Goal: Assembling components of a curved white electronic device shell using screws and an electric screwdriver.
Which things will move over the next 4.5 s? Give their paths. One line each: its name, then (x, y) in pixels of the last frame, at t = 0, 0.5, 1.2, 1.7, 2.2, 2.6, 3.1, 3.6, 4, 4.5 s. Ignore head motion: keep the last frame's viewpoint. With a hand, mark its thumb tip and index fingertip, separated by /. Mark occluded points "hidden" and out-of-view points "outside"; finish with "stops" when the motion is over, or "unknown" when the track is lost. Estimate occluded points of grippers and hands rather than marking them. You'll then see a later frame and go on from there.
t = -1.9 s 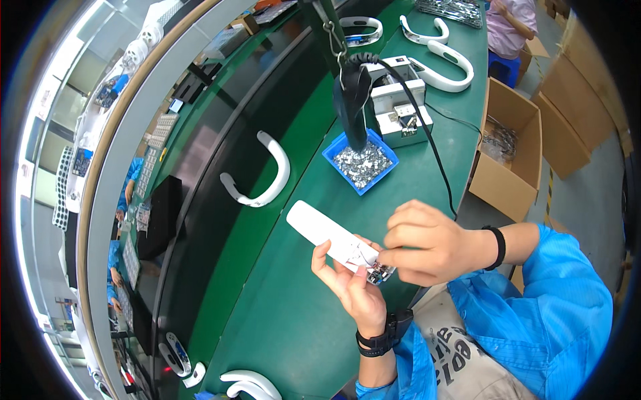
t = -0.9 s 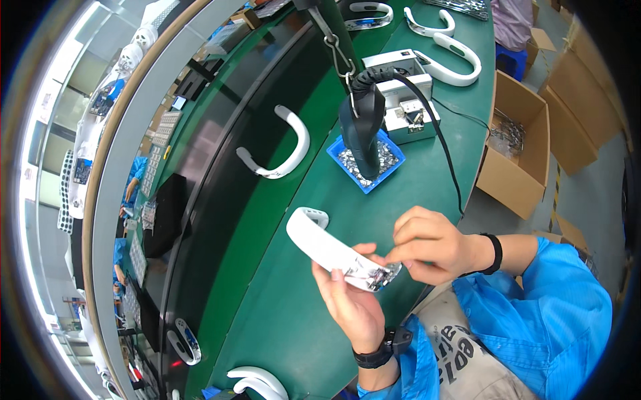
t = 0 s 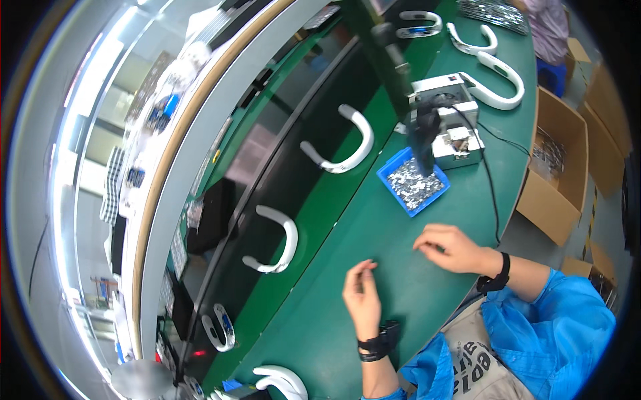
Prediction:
curved white device shell: (225, 346) (225, 346) (225, 346) (225, 346) (225, 346) (238, 326) (234, 320) (222, 308) (252, 362) (292, 363)
left hand: (367, 269)/(369, 262) (375, 276)/(378, 268) (355, 285)/(359, 279) (354, 287)/(358, 282) (282, 324)/(277, 319) (229, 324)/(236, 333) (227, 317)/(233, 315) (222, 304)/(217, 300) (308, 309)/(289, 288) (353, 305)/(349, 283)
right hand: (425, 249)/(419, 248) (419, 204)/(413, 198) (414, 189)/(418, 184) (425, 195)/(423, 190) (405, 261)/(406, 261) (396, 278)/(400, 276) (396, 280)/(399, 278) (398, 276)/(399, 276) (365, 320)/(365, 319) (365, 314)/(374, 309)

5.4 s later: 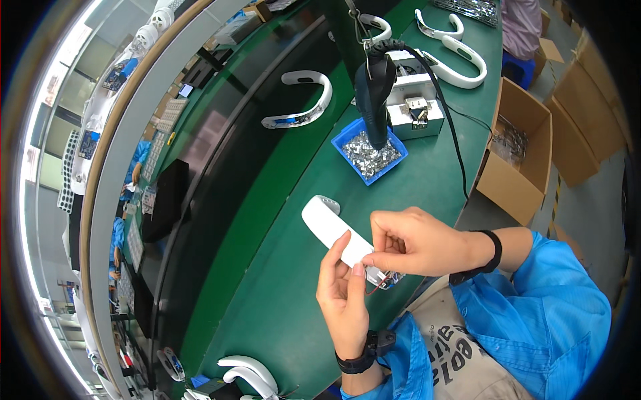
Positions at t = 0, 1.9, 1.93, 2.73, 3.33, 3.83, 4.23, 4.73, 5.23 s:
curved white device shell: (334, 230) (338, 206) (339, 206) (380, 250) (373, 261) (381, 259) (353, 219) (369, 194) (369, 201)
dark electric screwdriver: (374, 95) (433, 68) (437, 67) (414, 148) (378, 178) (367, 194) (463, 87) (425, 63) (466, 77)
left hand: (360, 264)/(341, 236) (339, 253)/(319, 238) (341, 252)/(320, 236) (356, 250)/(333, 230) (352, 250)/(343, 253) (355, 244)/(343, 242) (356, 245)/(336, 224) (363, 248)/(344, 213) (380, 244)/(346, 211)
right hand: (370, 264)/(386, 253) (455, 54)/(408, 81) (460, 54)/(410, 80) (456, 82)/(332, 235) (439, 143)/(338, 256) (451, 207)/(341, 256) (501, 84)/(398, 117) (451, 54)/(404, 74) (504, 68)/(431, 84)

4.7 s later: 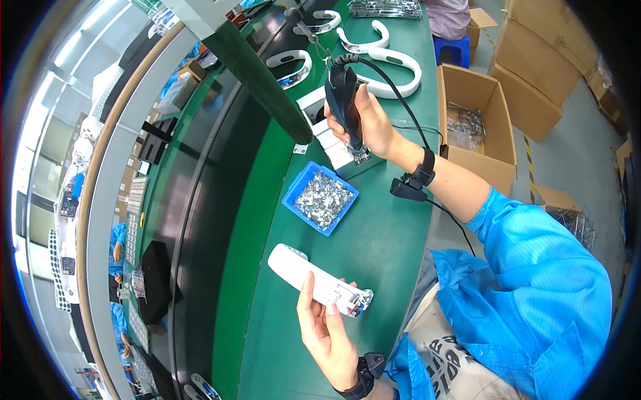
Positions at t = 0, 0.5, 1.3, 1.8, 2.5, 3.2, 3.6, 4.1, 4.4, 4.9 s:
curved white device shell: (303, 276) (307, 275) (301, 267) (303, 262) (287, 256) (289, 303) (269, 315) (263, 315) (266, 310) (267, 310)
dark electric screwdriver: (344, 100) (381, 107) (395, 204) (400, 218) (379, 277) (279, 200) stops
left hand: (332, 303)/(306, 275) (348, 295)/(307, 273) (348, 289)/(310, 269) (352, 287)/(314, 266) (354, 288)/(340, 283) (278, 332)/(292, 282) (263, 341)/(267, 293) (292, 306)/(268, 293) (301, 302)/(271, 288) (303, 308)/(272, 288)
right hand: (367, 80)/(328, 116) (425, 78)/(346, 131) (459, 173)/(326, 259) (436, 189)/(333, 273) (371, 317)/(305, 315) (374, 211)/(372, 179) (318, 337)/(314, 309) (315, 306)/(318, 316) (328, 327)/(331, 321) (324, 311)/(309, 312)

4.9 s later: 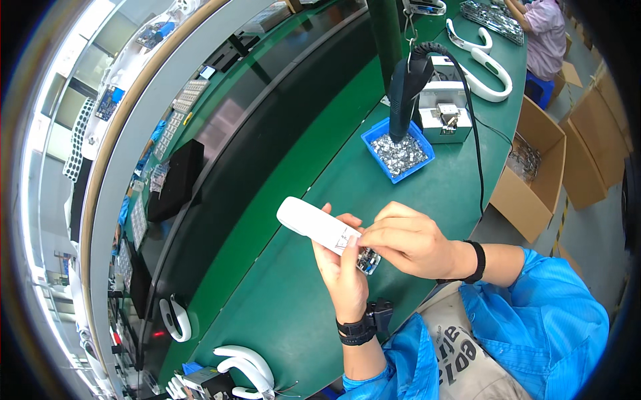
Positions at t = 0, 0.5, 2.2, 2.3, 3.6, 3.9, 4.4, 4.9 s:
curved white device shell: (314, 224) (317, 213) (324, 212) (324, 212) (289, 224) (281, 188) (261, 205) (261, 205)
left hand: (353, 236)/(324, 207) (344, 234)/(332, 202) (365, 243)/(333, 220) (364, 244)/(332, 220) (308, 244)/(309, 230) (287, 218)/(281, 206) (332, 230)/(333, 218) (337, 226)/(342, 219)
right hand: (375, 245)/(364, 237) (372, 238)/(366, 231) (392, 247)/(378, 238) (393, 247)/(379, 238) (389, 221)/(382, 221) (387, 227)/(384, 230) (400, 189)/(394, 185) (405, 152)/(399, 146)

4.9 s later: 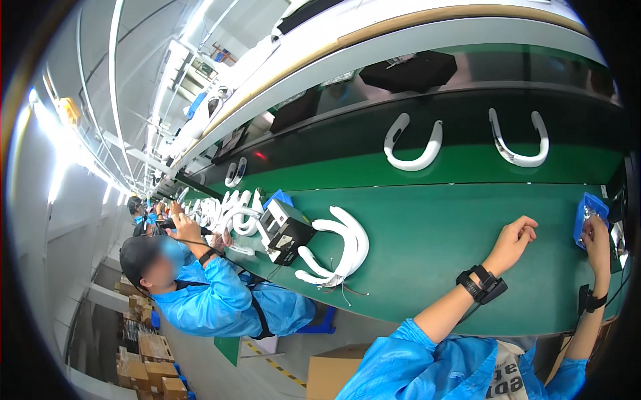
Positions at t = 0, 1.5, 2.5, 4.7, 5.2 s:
left hand: (530, 227)/(534, 227) (529, 226)/(526, 226) (524, 230)/(521, 231) stops
right hand: (587, 236)/(589, 227) (531, 230)/(525, 221) (529, 230)/(528, 233) unknown

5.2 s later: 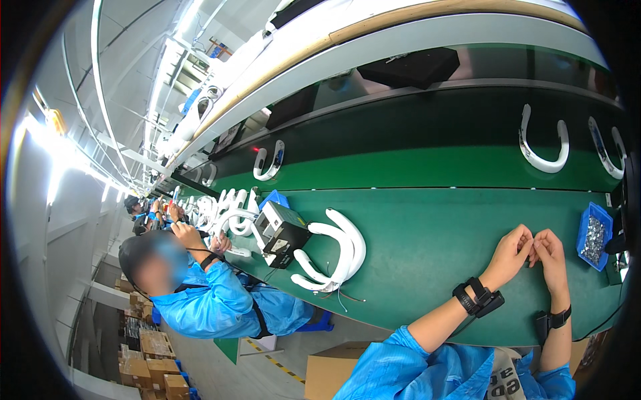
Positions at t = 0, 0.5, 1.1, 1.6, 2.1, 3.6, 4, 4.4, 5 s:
right hand: (536, 239)/(535, 244) (537, 238)/(535, 242) (537, 238)/(535, 243) (538, 238)/(535, 242) (538, 238)/(536, 242) (507, 235)/(512, 227) (523, 233)/(525, 232) (507, 253)/(512, 247) (577, 278)/(585, 257)

